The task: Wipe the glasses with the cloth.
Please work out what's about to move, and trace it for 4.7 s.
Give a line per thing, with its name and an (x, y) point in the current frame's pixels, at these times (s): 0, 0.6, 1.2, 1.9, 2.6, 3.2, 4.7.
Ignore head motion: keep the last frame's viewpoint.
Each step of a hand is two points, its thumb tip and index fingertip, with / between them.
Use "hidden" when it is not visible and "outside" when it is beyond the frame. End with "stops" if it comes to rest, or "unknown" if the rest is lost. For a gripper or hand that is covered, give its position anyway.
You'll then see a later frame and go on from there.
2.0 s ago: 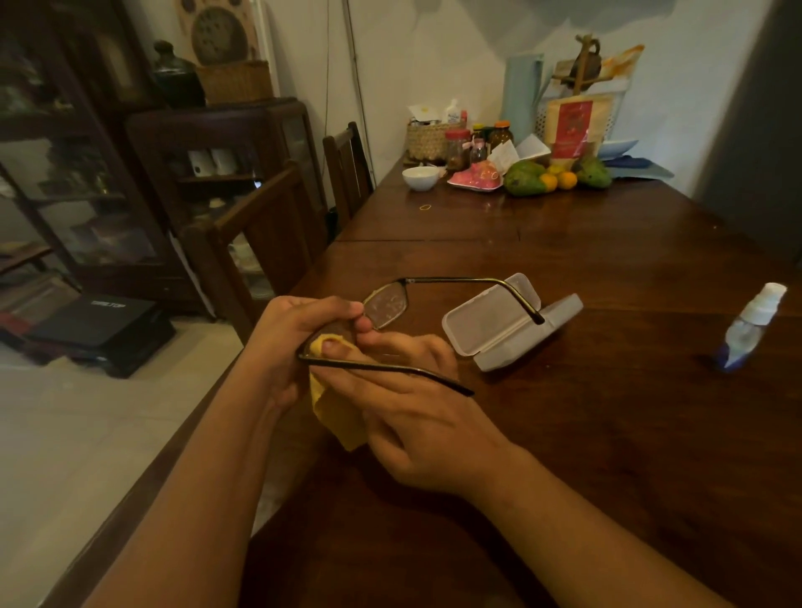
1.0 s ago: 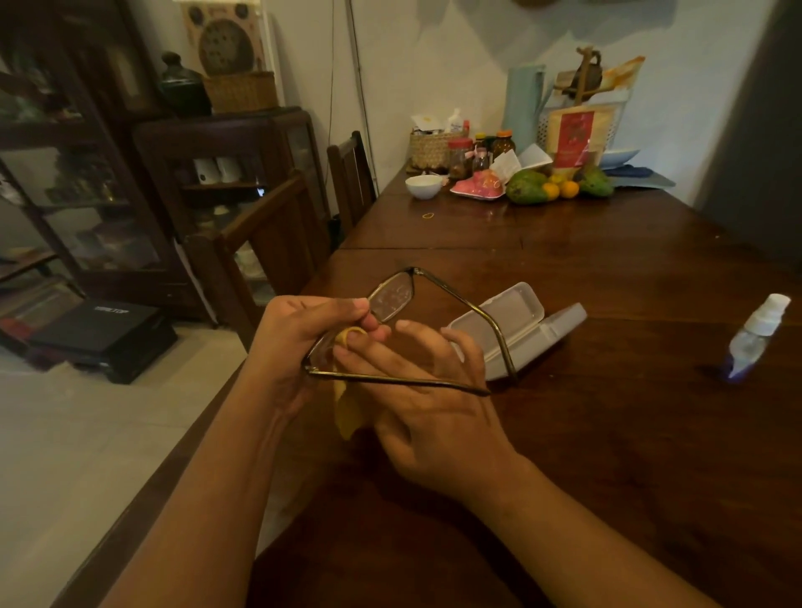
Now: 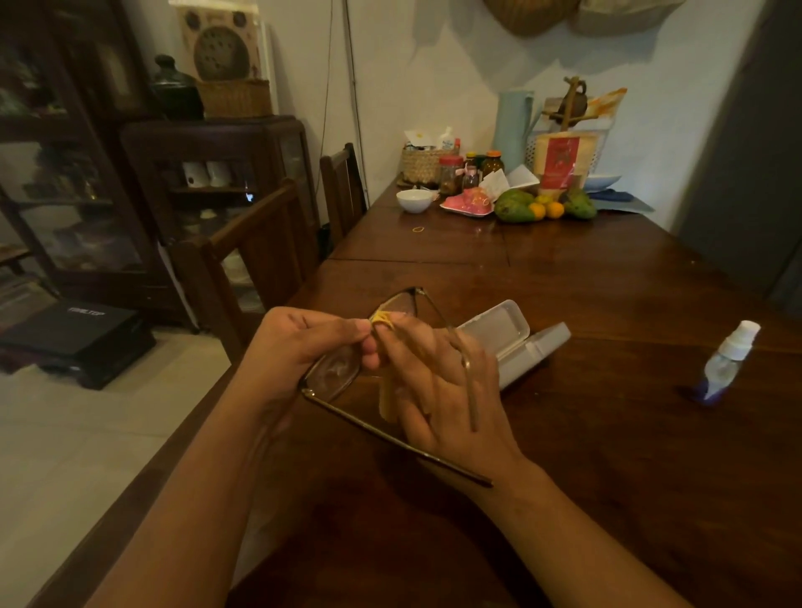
black-framed eyeglasses: (370, 341) (367, 351) (363, 354) (364, 352) (342, 364) (352, 400) (382, 349)
yellow cleaning cloth: (387, 376) (392, 371) (390, 379) (395, 365) (431, 376) (439, 391) (425, 408)
left hand: (368, 326)/(373, 342) (370, 331)/(375, 350) (364, 331)/(370, 353) (368, 329)/(372, 354) (330, 327)/(334, 352) (302, 388)/(351, 353) (401, 346)/(407, 359)
right hand: (401, 381)/(386, 320) (412, 386)/(406, 314) (420, 405)/(382, 336) (408, 399)/(387, 325) (456, 330)/(448, 307) (457, 320)/(437, 294) (430, 342)/(433, 322)

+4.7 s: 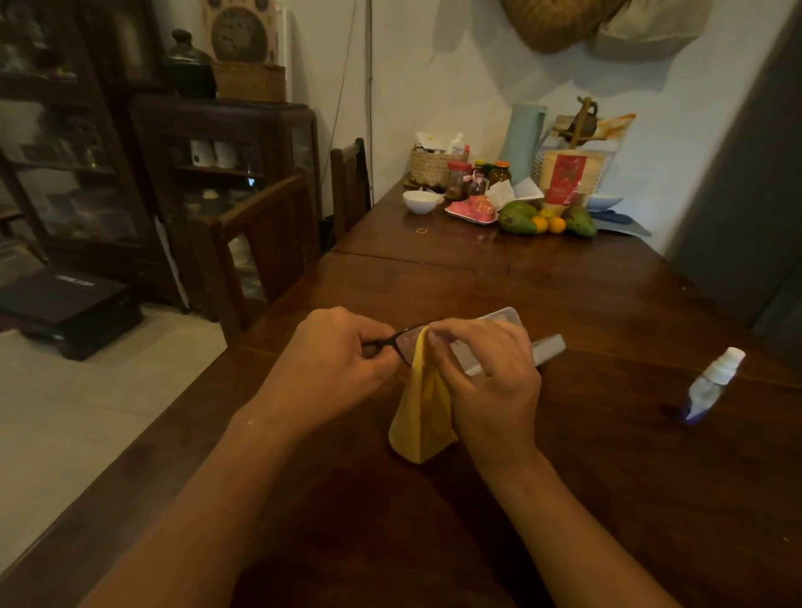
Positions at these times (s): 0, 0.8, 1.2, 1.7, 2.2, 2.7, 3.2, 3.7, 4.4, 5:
black-framed eyeglasses: (387, 342) (378, 334) (382, 335) (384, 337) (378, 335) stops
yellow cleaning cloth: (422, 404) (408, 390) (407, 392) (412, 388) (401, 388) (410, 391) (402, 381) (407, 386) (410, 390) (403, 389)
left hand: (407, 340)/(409, 354) (380, 338)/(391, 355) (392, 335)/(398, 356) (400, 337)/(400, 353) (381, 336)/(390, 345) (394, 333)/(401, 348) (392, 336)/(405, 344) (373, 333)/(395, 345) (375, 331)/(397, 345) (377, 339)/(397, 354)
right hand: (433, 340)/(437, 321) (431, 369)/(418, 325) (432, 372)/(415, 328) (427, 368)/(417, 315) (417, 383)/(399, 327) (447, 365)/(430, 316) (421, 381)/(411, 311) (437, 376)/(420, 318) (441, 370)/(427, 322) (419, 377)/(398, 320)

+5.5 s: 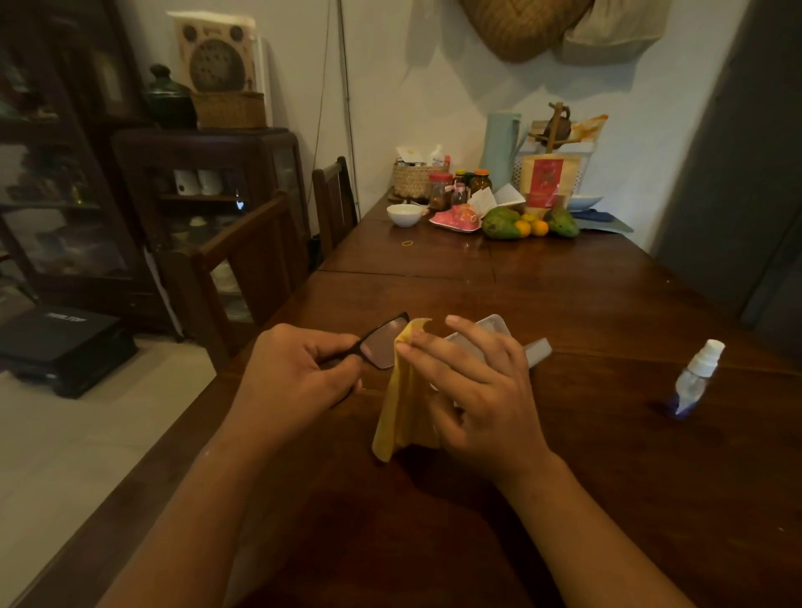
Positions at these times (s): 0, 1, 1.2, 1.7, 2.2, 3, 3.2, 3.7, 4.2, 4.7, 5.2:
black-framed eyeglasses: (357, 350) (367, 382) (369, 377) (363, 367) (360, 370) (366, 368) stops
yellow cleaning cloth: (405, 401) (411, 405) (381, 451) (348, 438) (341, 449) (347, 457) (367, 460) (341, 457) (365, 460) (371, 459) (363, 469)
left hand: (357, 355)/(377, 364) (368, 364)/(378, 383) (370, 367)/(377, 382) (361, 358)/(371, 380) (360, 361)/(368, 384) (363, 360)/(372, 385) (366, 356)/(369, 382) (364, 356)/(369, 386) (361, 358)/(364, 386) (363, 356)/(374, 382) (362, 358)/(371, 385)
right hand: (433, 382)/(408, 331) (417, 372)/(411, 345) (376, 411)/(366, 385) (357, 444)/(336, 394) (351, 452)/(328, 402) (358, 449)/(332, 404) (381, 425)/(360, 390) (351, 460)/(327, 407) (358, 431)/(350, 388) (378, 428)/(364, 405) (363, 441)/(352, 421)

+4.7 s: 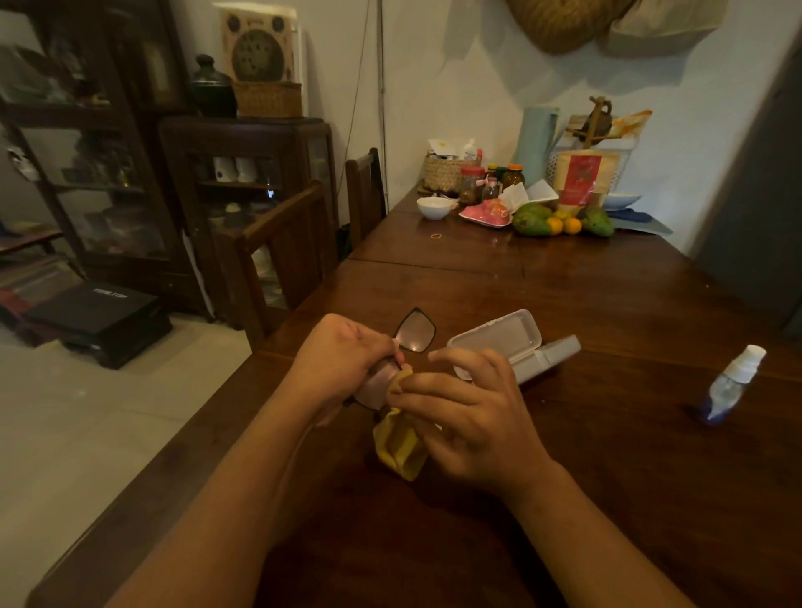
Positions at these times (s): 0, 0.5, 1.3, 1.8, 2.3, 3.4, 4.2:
black-framed eyeglasses: (395, 357) (397, 357) (406, 352) (409, 366) (405, 362) stops
yellow cleaning cloth: (400, 438) (391, 447) (393, 439) (446, 387) (430, 388) (436, 382) (428, 391)
left hand: (396, 341)/(405, 366) (394, 342)/(402, 368) (399, 337)/(410, 363) (405, 352)/(413, 373) stops
right hand: (407, 409)/(394, 387) (393, 420)/(382, 401) (398, 412)/(379, 380) (474, 342)/(473, 323) (447, 367)/(437, 329) (452, 361)/(445, 320) (444, 375)/(437, 327)

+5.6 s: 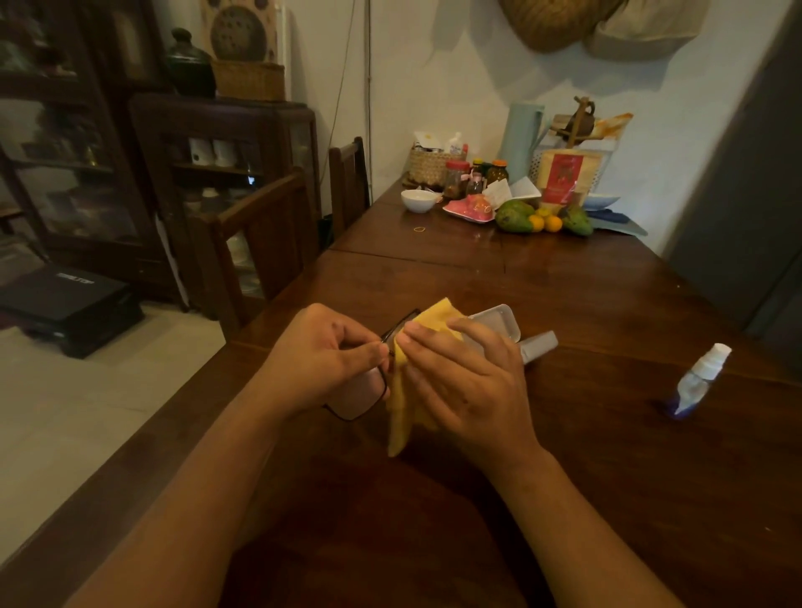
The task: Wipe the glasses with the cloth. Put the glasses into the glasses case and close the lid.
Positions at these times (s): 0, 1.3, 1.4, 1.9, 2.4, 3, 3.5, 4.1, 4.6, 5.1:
black-framed eyeglasses: (381, 360) (383, 351) (378, 354) (380, 351) (376, 357) (369, 375) (378, 376) (380, 374) (377, 375) (354, 386)
yellow cleaning cloth: (409, 370) (350, 383) (346, 390) (346, 403) (362, 409) (464, 324) (500, 330) (474, 362) (468, 372) (460, 365)
translucent plastic glasses case: (505, 336) (505, 336) (505, 336) (505, 336) (505, 336) (505, 336) (475, 348) (466, 356) (461, 367) (457, 365)
left hand: (385, 342)/(392, 360) (384, 340)/(381, 353) (379, 340)/(379, 353) (380, 338)/(381, 352) (377, 344)/(379, 363) (375, 381)/(368, 394) (381, 381)/(368, 394) (385, 380)/(375, 390) (385, 380)/(377, 384) (334, 336)/(326, 341)
right hand: (414, 368)/(407, 327) (368, 384)/(364, 363) (368, 395)/(361, 372) (367, 403)/(358, 377) (377, 397)/(367, 376) (475, 294)/(469, 281) (507, 311)/(493, 311) (483, 352)/(481, 364) (483, 408)/(454, 379) (459, 338)/(447, 337)

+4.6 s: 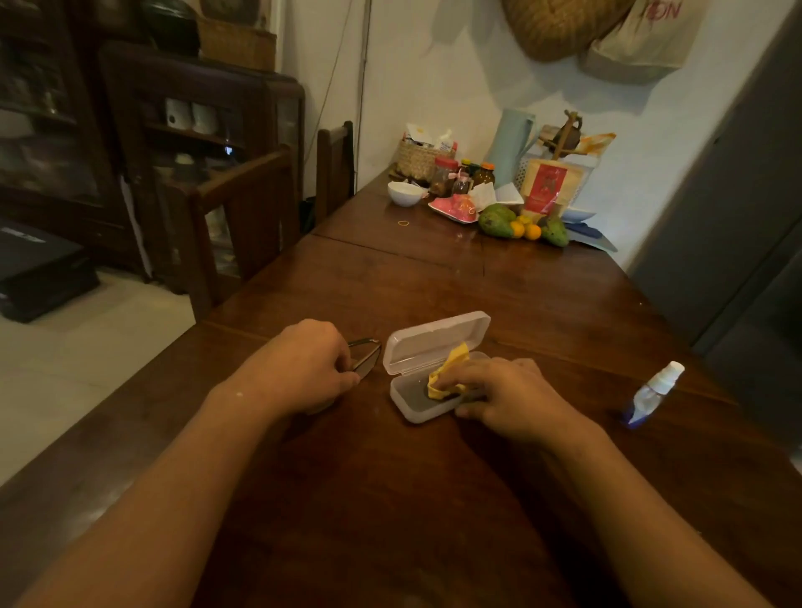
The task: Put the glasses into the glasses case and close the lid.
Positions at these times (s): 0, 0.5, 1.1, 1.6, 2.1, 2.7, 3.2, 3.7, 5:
black-framed eyeglasses: (353, 367) (331, 377) (323, 374) (320, 364) (313, 370) (310, 374) (301, 374) (370, 327) (436, 375)
left hand: (362, 373)/(352, 376) (314, 325)/(305, 329) (285, 358)/(262, 370) (268, 337)/(246, 347) (267, 335)/(258, 345) (286, 354)/(295, 353) (286, 355)/(285, 361) (283, 334)/(288, 314) (396, 358)/(398, 323)
right hand: (454, 406)/(429, 376) (439, 338)/(427, 336) (340, 351)/(335, 342) (337, 340)/(339, 325) (332, 349)/(313, 353) (312, 347)/(301, 336) (294, 373)/(310, 364) (369, 332)/(355, 318) (438, 379)/(429, 362)

